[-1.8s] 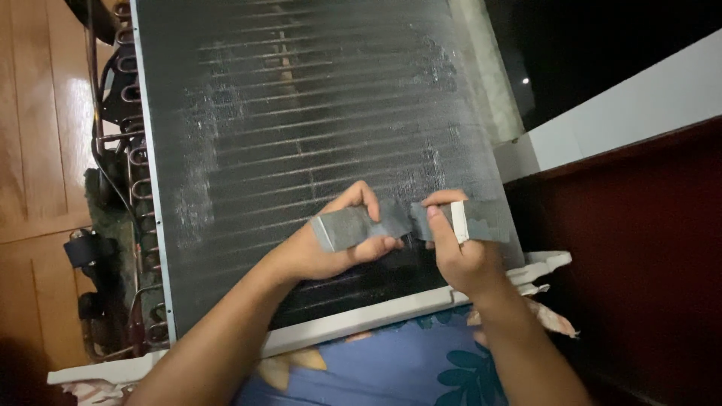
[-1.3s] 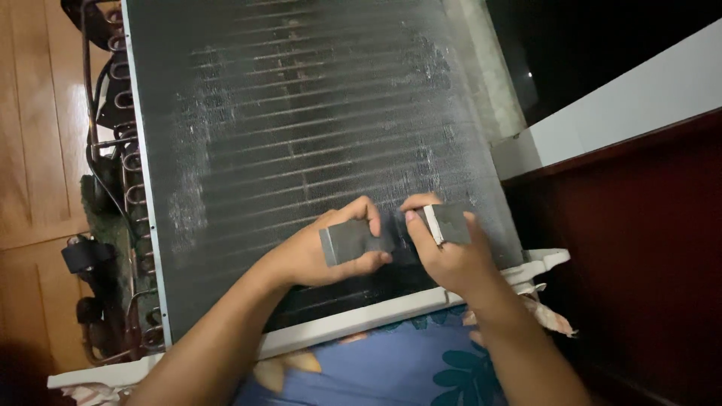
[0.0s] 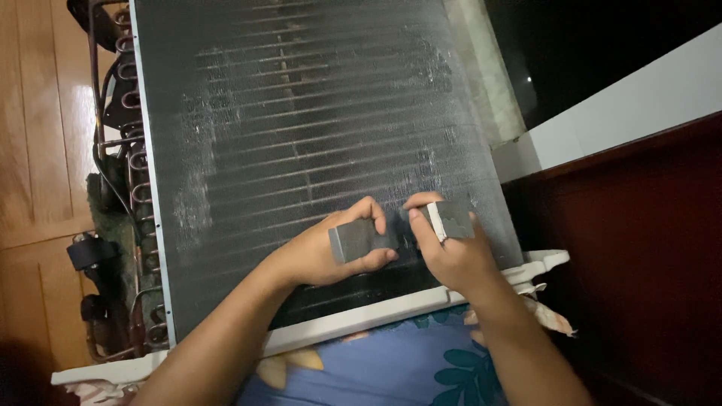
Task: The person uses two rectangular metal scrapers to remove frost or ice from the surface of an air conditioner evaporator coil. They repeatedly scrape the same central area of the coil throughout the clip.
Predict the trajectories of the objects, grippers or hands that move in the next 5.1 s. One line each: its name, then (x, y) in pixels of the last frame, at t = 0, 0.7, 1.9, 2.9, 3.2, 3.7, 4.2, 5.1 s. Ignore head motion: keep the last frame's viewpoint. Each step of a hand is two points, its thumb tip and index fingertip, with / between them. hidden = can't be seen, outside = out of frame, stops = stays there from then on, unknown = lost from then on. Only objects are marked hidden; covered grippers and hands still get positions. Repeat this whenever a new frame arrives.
left hand: (388, 262)/(381, 234) (387, 260)/(377, 234) (386, 260)/(376, 235) (391, 255)/(381, 232) (390, 253)/(380, 230) (380, 251)/(369, 224) (385, 259)/(376, 232) (387, 254)/(377, 229)

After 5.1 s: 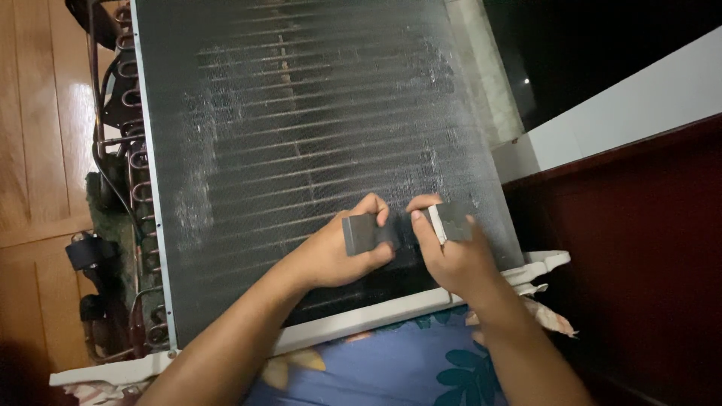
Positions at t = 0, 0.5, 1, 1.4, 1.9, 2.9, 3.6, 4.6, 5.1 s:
plain gray metal scraper: (368, 233) (358, 230) (358, 229) (360, 233) (360, 233) (365, 236) (367, 235) (362, 227) (356, 223)
right hand: (417, 214)/(403, 214) (423, 215)/(409, 218) (425, 216)/(413, 219) (422, 218)/(407, 218) (418, 219)/(407, 221) (418, 221)/(404, 219) (419, 217)/(404, 217) (429, 210)/(414, 209) (430, 202)/(423, 204)

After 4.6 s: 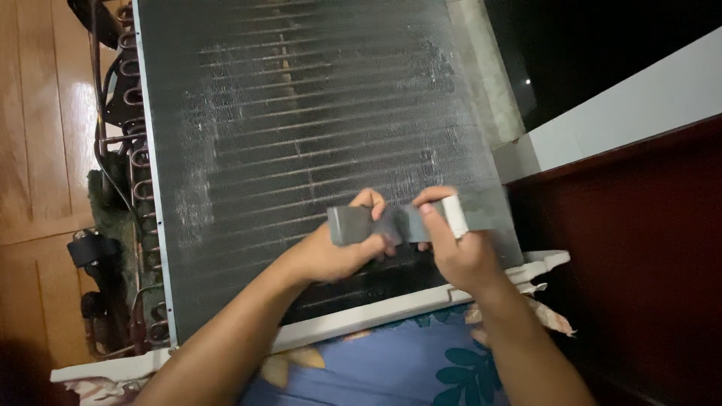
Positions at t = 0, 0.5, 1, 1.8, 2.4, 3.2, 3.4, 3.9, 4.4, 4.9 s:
metal scraper with white band: (455, 217) (451, 212) (446, 216) (444, 217) (437, 218) stops
right hand: (428, 210)/(414, 208) (430, 201)/(423, 203) (422, 206)/(412, 207) (420, 209)/(408, 210) (413, 213)/(402, 216) (418, 209)/(407, 210) (417, 211)/(406, 216) stops

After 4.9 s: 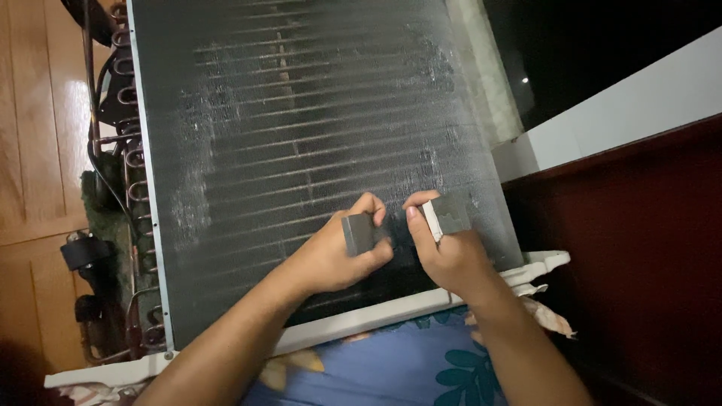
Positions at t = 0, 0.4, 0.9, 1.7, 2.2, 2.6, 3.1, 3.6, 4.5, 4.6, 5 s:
plain gray metal scraper: (364, 233) (362, 232) (358, 222) (365, 236) (363, 241) (360, 234) (362, 231) (360, 233) (355, 222) (356, 221) (339, 207)
metal scraper with white band: (438, 219) (438, 217) (438, 218) (436, 217) (437, 217) (438, 217) (436, 219) (436, 219) (466, 210) (476, 207) (457, 197)
left hand: (390, 252)/(376, 229) (391, 251)/(375, 228) (383, 239)/(373, 218) (390, 249)/(378, 224) (390, 255)/(377, 226) (385, 249)/(372, 227) (388, 247)/(374, 224) (386, 246)/(374, 224) (385, 231)/(372, 212) (385, 232)/(370, 215) (364, 222)/(355, 208)
right hand: (415, 212)/(404, 217) (414, 213)/(404, 216) (416, 212)/(405, 215) (414, 212)/(403, 215) (415, 215)/(405, 216) (415, 212)/(404, 216) (414, 213)/(403, 217) (413, 216)/(404, 220) (443, 198)/(431, 197) (455, 192)/(442, 192) (431, 196)/(429, 185)

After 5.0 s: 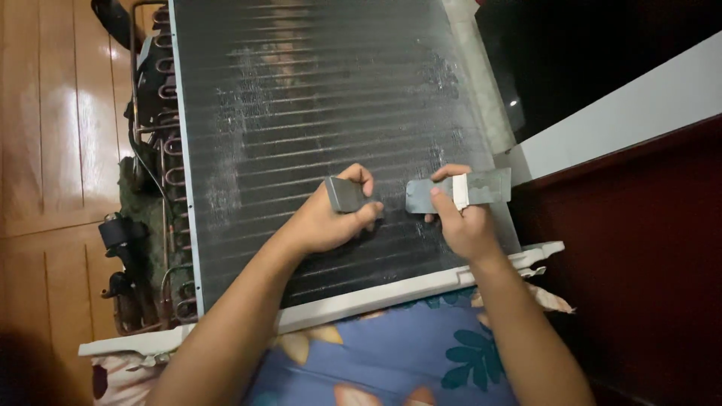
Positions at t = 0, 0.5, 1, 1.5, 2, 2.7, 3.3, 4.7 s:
plain gray metal scraper: (353, 197) (352, 201) (349, 202) (353, 208) (354, 210) (353, 208) (354, 211) (343, 210)
metal scraper with white band: (459, 191) (438, 199) (425, 195) (426, 195) (422, 194) (419, 195) (419, 198) (473, 202)
left hand: (376, 212)/(368, 199) (372, 216)/(374, 204) (372, 218)/(369, 208) (374, 223)/(371, 213) (373, 224)/(370, 212) (368, 224)/(364, 210) (375, 228)/(365, 213) (346, 196)/(364, 216)
right hand: (436, 190)/(434, 180) (415, 206)/(412, 188) (402, 218)/(403, 191) (409, 214)/(405, 180) (405, 212)/(405, 177) (402, 215)/(402, 189) (404, 216)/(401, 184) (474, 190)/(459, 209)

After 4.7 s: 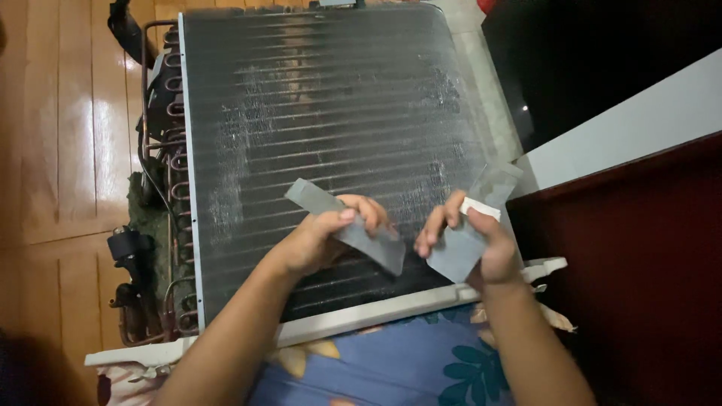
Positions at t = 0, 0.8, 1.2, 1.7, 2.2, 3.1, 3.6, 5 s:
plain gray metal scraper: (347, 226) (335, 206) (343, 201) (356, 213) (360, 214) (362, 214) (361, 218) (355, 206)
metal scraper with white band: (476, 221) (474, 228) (439, 205) (442, 207) (441, 206) (436, 210) (434, 217) (467, 204)
left hand: (351, 212)/(368, 232) (369, 215)/(355, 218) (354, 195)/(371, 197) (379, 229)/(378, 209) (377, 226)/(379, 207) (381, 226)/(384, 204) (379, 227)/(380, 207) (375, 213)/(369, 192)
right hand: (477, 209)/(462, 227) (454, 226)/(449, 232) (426, 200)/(417, 186) (417, 206)/(419, 200) (417, 207)/(420, 197) (418, 210)/(414, 201) (413, 223)/(411, 208) (446, 196)/(434, 193)

